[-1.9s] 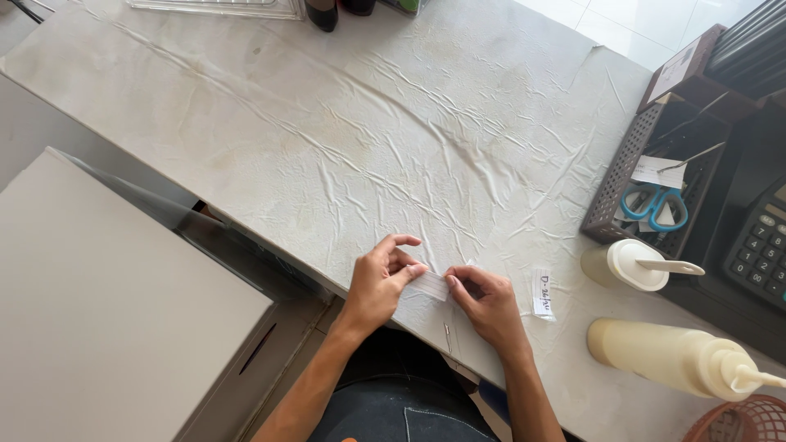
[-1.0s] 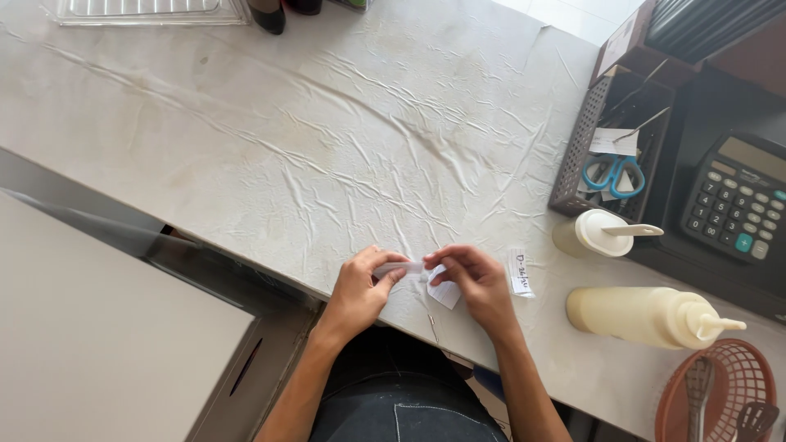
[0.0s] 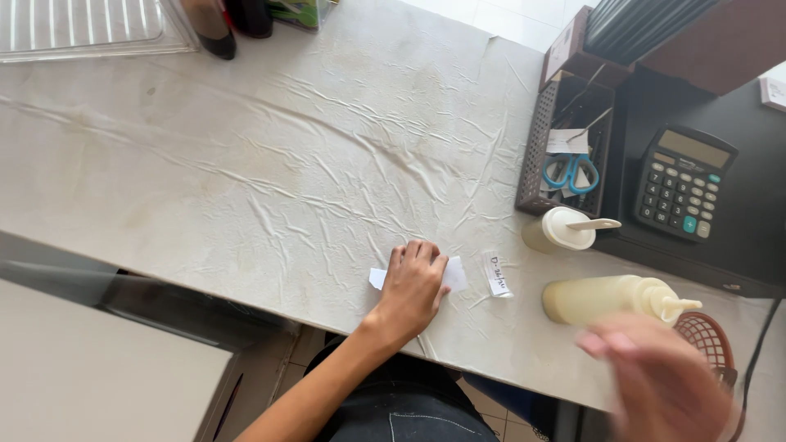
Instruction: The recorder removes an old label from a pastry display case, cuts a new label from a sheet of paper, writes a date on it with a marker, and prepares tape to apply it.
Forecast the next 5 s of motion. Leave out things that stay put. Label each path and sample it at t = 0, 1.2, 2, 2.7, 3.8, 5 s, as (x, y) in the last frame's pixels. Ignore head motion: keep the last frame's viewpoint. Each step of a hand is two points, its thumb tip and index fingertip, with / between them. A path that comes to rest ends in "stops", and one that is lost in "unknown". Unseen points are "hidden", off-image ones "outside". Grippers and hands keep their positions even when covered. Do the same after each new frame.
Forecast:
larger lined paper piece: (453, 274) (529, 179) (561, 152) (572, 193) stops
blue-handled scissors: (570, 171) (600, 149) (603, 148) (608, 139) (590, 159) hidden
left hand: (444, 287)/(441, 261) (509, 202)/(523, 194) (539, 181)/(557, 169) (539, 210)/(537, 212) (545, 190)/(543, 193) (484, 212)/(513, 203)
right hand: (622, 351)/(626, 340) (576, 201)/(560, 181) (590, 205)/(577, 197) (601, 198)/(585, 192) (599, 205)/(574, 185) unknown

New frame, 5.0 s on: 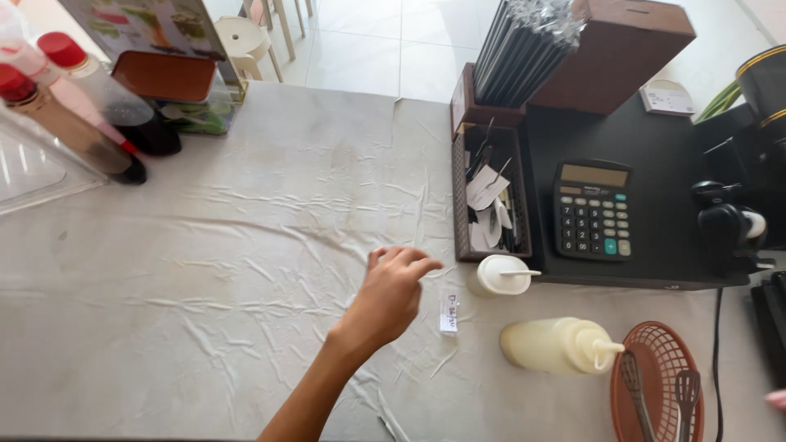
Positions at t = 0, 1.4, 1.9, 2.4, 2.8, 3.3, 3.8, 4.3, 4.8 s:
lined paper piece (new label): hidden (374, 345) (349, 380) (368, 397) (347, 406) (319, 411) (309, 412) (296, 406) (297, 406)
blue-handled scissors: hidden (467, 393) (438, 418) outside outside outside outside outside outside
left hand: (413, 283)/(438, 267) (363, 341)/(367, 330) (362, 378)/(375, 363) (381, 401)/(377, 378) (350, 408)/(356, 388) (332, 424)/(336, 394) (321, 439)/(332, 390) (303, 439)/(313, 383) outside/(314, 385)

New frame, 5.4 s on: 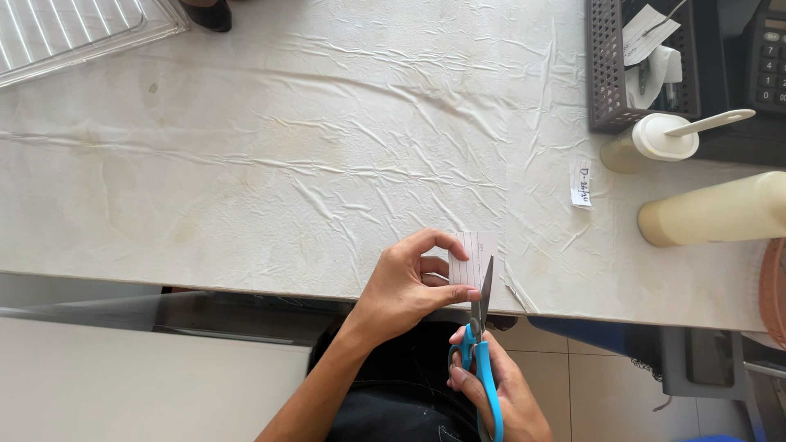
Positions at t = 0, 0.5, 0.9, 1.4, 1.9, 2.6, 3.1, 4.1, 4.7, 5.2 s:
lined paper piece (new label): (470, 260) (472, 261) (474, 263) (477, 273) (481, 281) (502, 256) (458, 256) (441, 240) (445, 238) (451, 245)
blue-handled scissors: (479, 339) (477, 336) (478, 334) (483, 331) (489, 323) (544, 279) (512, 260) (505, 253) stops
left hand: (475, 294)/(465, 259) (475, 296)/(467, 258) (476, 296)/(469, 260) (482, 305)/(481, 269) (487, 313)/(487, 279) (475, 280)/(478, 264) (448, 252)/(458, 241) (440, 248)/(440, 240) (443, 247)/(444, 239) (447, 251)/(448, 243)
right hand: (452, 371)/(452, 340) (452, 364)/(455, 347) (452, 361)/(455, 348) (456, 355)/(460, 342) (461, 347)/(464, 337) (538, 303)/(518, 293) (511, 307)/(526, 272) (676, 74)/(676, 61) (676, 88)/(675, 74) (712, 27)/(702, 19)

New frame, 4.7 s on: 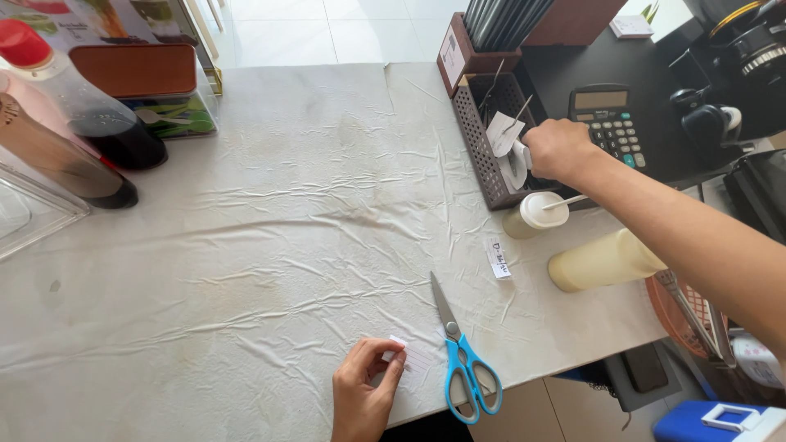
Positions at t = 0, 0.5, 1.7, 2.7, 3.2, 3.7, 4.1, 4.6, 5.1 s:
lined paper piece (new label): (400, 346) (408, 350) (411, 338) (376, 349) (370, 351) (374, 349) (361, 367) (351, 359) (351, 359)
black marker with cream tip: hidden hidden (558, 142) (496, 336) (513, 328) (501, 365) (403, 326) (397, 325) (394, 322)
cream marker cap: hidden hidden (583, 72) (471, 315) (470, 296) stops
left hand: (401, 356)/(400, 348) (407, 357)/(405, 349) (398, 354)/(397, 333) (364, 375)/(364, 352) (365, 389)/(362, 358) (364, 387)/(360, 362) (360, 379)/(325, 342) (354, 374)/(325, 339) (351, 371)/(323, 337)
right hand: (543, 163)/(539, 152) (550, 118)/(542, 112) (563, 95)/(548, 95) (485, 336)/(496, 291) (500, 332)/(495, 296) (473, 361)/(460, 349) (364, 316)/(373, 339) (361, 321)/(380, 340) (358, 323)/(379, 338)

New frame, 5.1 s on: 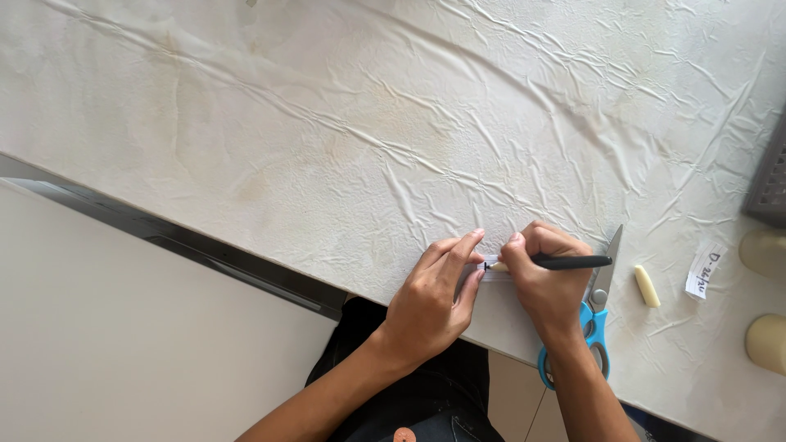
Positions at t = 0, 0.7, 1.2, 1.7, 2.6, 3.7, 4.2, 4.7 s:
black marker with cream tip: (551, 263) (563, 264) (581, 257) (566, 250) (555, 267) (545, 271) (560, 269) (571, 268)
left hand: (479, 276)/(481, 230) (479, 277)/(482, 232) (476, 276)/(480, 233) (466, 289)/(480, 242) (477, 283)/(487, 233) (475, 275)/(489, 230) (475, 275)/(490, 232) (480, 270)/(485, 230)
right hand: (509, 237)/(523, 265) (525, 237)/(532, 268) (540, 226)/(536, 252) (546, 213)/(523, 223) (509, 237)/(518, 268) (504, 243)/(512, 266) (529, 229)/(528, 259) (549, 224)/(535, 242)

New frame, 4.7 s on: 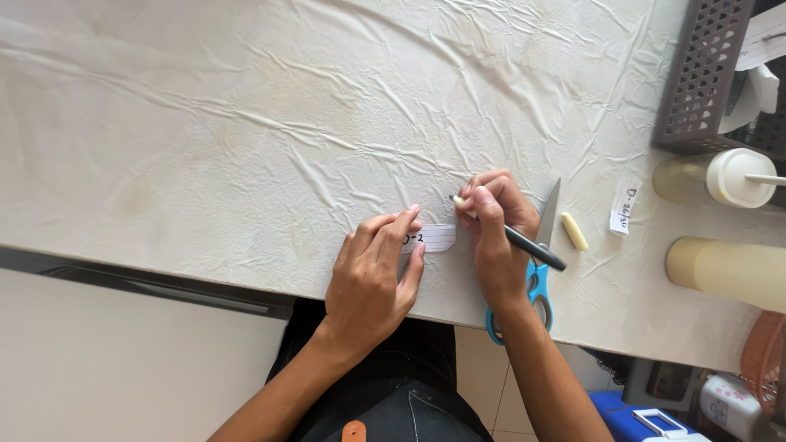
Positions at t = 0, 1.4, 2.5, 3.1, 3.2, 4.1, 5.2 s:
black marker with cream tip: (510, 233) (490, 236) (495, 245) (508, 239) (504, 242) (499, 239) (507, 238)
right hand: (482, 191)/(471, 211) (446, 210)/(461, 236) (453, 215)/(460, 241) (487, 200)/(479, 223) (483, 205)/(476, 224) (466, 209)/(480, 239) (475, 209)/(485, 239)

